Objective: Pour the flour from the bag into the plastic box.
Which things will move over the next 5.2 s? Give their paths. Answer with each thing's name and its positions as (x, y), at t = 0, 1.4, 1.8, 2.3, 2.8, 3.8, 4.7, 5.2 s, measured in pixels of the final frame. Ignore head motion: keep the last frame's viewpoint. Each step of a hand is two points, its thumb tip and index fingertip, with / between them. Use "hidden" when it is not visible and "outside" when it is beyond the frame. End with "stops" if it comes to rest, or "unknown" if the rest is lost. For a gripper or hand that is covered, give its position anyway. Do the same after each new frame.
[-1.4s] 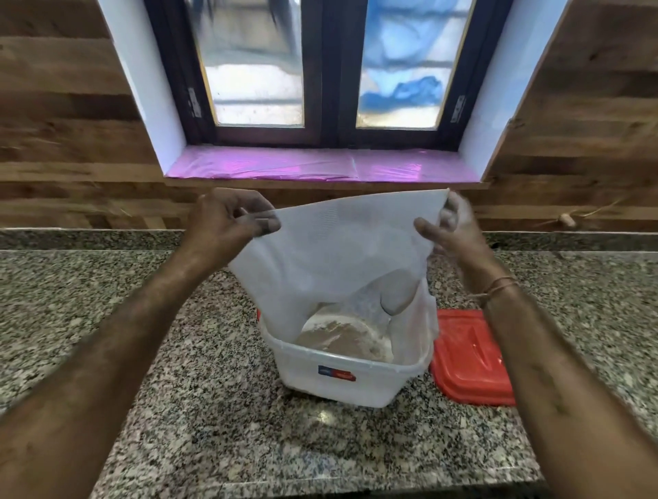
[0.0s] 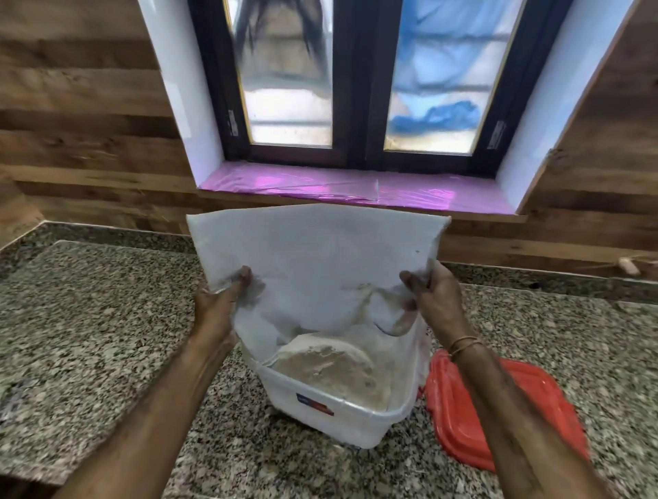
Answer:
white plastic flour bag: (321, 270) (320, 259) (313, 251) (316, 252) (320, 252) (325, 261) (330, 267) (269, 264)
left hand: (252, 272)/(246, 268) (252, 287)/(252, 282) (250, 285)/(248, 276) (248, 279)/(248, 276) (246, 283)/(246, 275) (254, 277)/(247, 272) (253, 272)/(252, 263) (186, 267)/(193, 260)
right hand: (401, 276)/(405, 272) (398, 269)/(404, 266) (388, 290)/(389, 287) (369, 304)/(388, 293) (394, 283)/(394, 283) (397, 309)/(407, 303) (403, 275)/(400, 277) (324, 255)/(317, 261)

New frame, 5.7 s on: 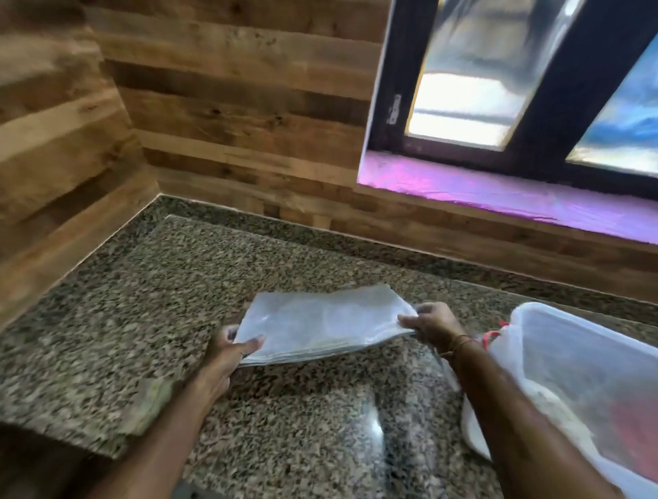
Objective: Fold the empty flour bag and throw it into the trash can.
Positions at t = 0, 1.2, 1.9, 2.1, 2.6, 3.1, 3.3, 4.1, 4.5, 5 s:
white plastic flour bag: (324, 324) (300, 351) stops
translucent plastic box: (581, 401) (581, 401) (581, 401) (581, 401) (581, 401) (581, 401) (581, 401) (581, 401) (581, 401) (557, 370)
red plastic lid: (635, 432) (635, 432) outside (638, 460) outside (587, 371) (577, 378) (600, 390) (602, 393) (569, 301)
left hand: (264, 341)/(251, 332) (502, 340)/(469, 294) outside outside outside (638, 349)/(546, 317) (594, 353)/(516, 329) (583, 370)/(521, 361) (573, 372)/(514, 334) (539, 281)/(520, 280)
right hand: (397, 325)/(406, 327) (594, 330)/(612, 304) outside outside outside outside outside outside outside (657, 296)/(649, 300)

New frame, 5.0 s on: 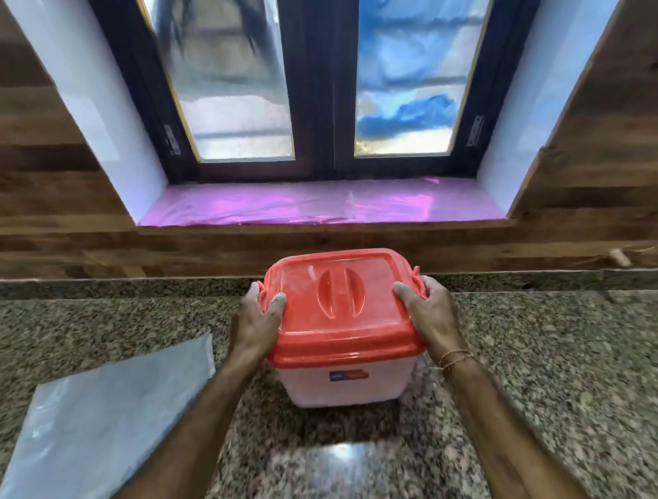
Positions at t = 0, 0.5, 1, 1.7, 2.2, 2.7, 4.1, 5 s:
white plastic flour bag: (103, 417) (103, 417) (133, 424) (140, 433) (163, 460) (139, 450) (151, 490) (111, 440)
translucent plastic box: (344, 377) (341, 333) (343, 319) stops
red plastic lid: (341, 302) (340, 266) stops
left hand: (281, 295)/(274, 297) (289, 245)/(273, 248) (99, 428)/(52, 444) outside (96, 434)/(81, 442) (51, 426)/(49, 439) (100, 466)/(92, 463) (30, 455)/(42, 470)
right hand: (395, 282)/(402, 285) (389, 247)/(393, 253) (234, 422)/(247, 411) (149, 461)/(156, 464) (200, 448)/(191, 453) (192, 403)/(187, 422) (171, 476)/(173, 479) (131, 454)/(132, 475)

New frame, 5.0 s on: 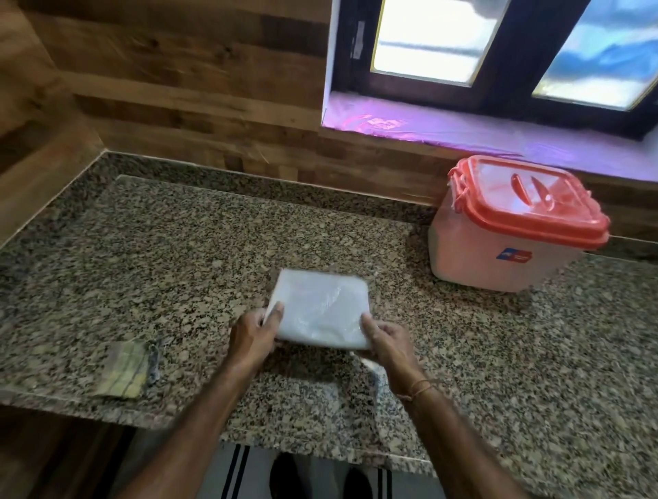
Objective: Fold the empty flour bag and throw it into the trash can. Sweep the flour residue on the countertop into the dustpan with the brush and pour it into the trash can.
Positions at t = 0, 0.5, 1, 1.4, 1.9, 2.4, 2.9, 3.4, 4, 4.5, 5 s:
white plastic flour bag: (320, 309) (312, 365) outside outside outside outside outside stops
yellow-green striped cloth: (126, 369) (126, 369) (126, 369) (126, 369) (126, 369) (126, 369) (126, 369) (126, 369) (126, 369) (136, 357) (273, 382)
left hand: (281, 304)/(282, 318) (294, 399)/(273, 385) outside outside outside outside outside outside (206, 461)/(184, 442) (161, 372)/(135, 355) (283, 373)/(270, 362)
right hand: (364, 318)/(356, 335) (364, 371)/(361, 354) outside outside outside outside outside outside outside outside outside

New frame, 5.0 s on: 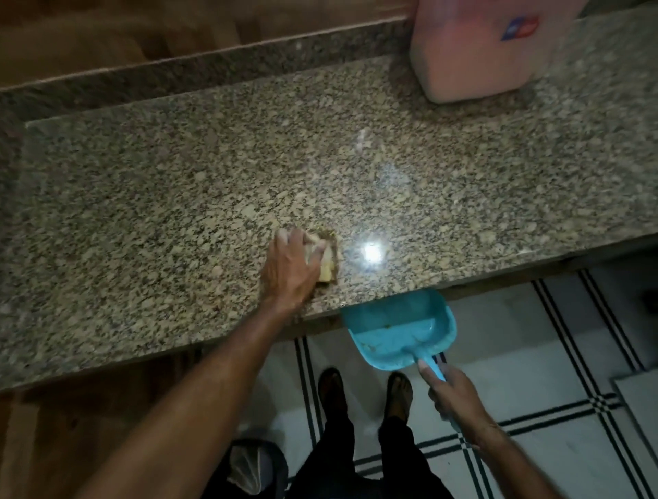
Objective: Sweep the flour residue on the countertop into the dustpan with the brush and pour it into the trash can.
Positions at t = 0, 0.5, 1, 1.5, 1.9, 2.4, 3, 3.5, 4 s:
blue dustpan: (401, 329) (419, 330) (453, 322) (484, 318) (472, 314) (486, 306) (467, 297) (481, 287) (530, 284)
yellow-green striped cloth: (317, 255) (342, 256) (266, 287) (307, 280) (412, 264) (409, 256) (388, 215) (426, 206) (507, 208)
left hand: (323, 244)/(304, 241) (347, 261)/(347, 256) (280, 285)/(269, 281) (315, 272)/(302, 262) (416, 246)/(411, 256) (417, 254)/(407, 241) (393, 209)/(390, 200) (432, 200)/(436, 198) (518, 207)/(521, 205)
right hand: (420, 361)/(430, 383) (429, 364)/(434, 385) (451, 349)/(456, 372) (473, 343)/(475, 364) (461, 338)/(460, 359) (474, 335)/(478, 355) (479, 342)/(479, 357) (494, 340)/(494, 367) (535, 351)/(540, 370)

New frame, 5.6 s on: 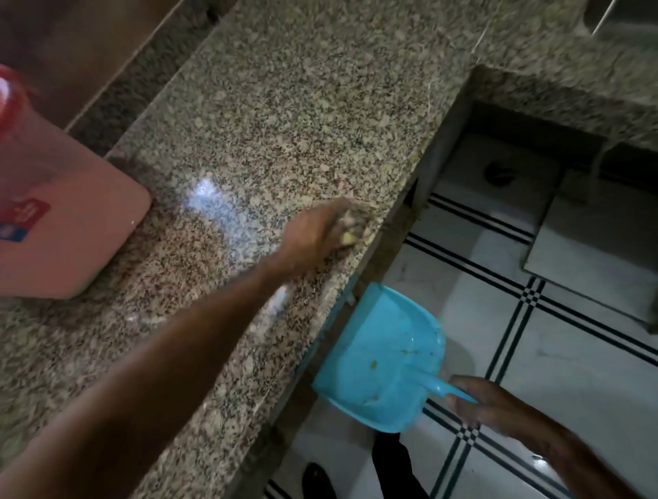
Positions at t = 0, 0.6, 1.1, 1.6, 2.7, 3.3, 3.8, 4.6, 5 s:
blue dustpan: (382, 358) (357, 394) (321, 476) (311, 466) (305, 462) (304, 472) outside outside outside
yellow-green striped cloth: (350, 226) (271, 372) (131, 446) outside (168, 471) (235, 447) (242, 470) (238, 432) (232, 451)
left hand: (344, 211)/(347, 207) (272, 373)/(277, 344) (123, 436)/(130, 417) outside (158, 461)/(146, 459) (244, 464)/(230, 431) (244, 474)/(237, 475) (231, 441)/(230, 431) (224, 455)/(234, 469)
right hand: (442, 393)/(445, 401) (422, 451)/(423, 455) outside outside (370, 477)/(384, 480) (362, 493)/(377, 497) outside outside outside

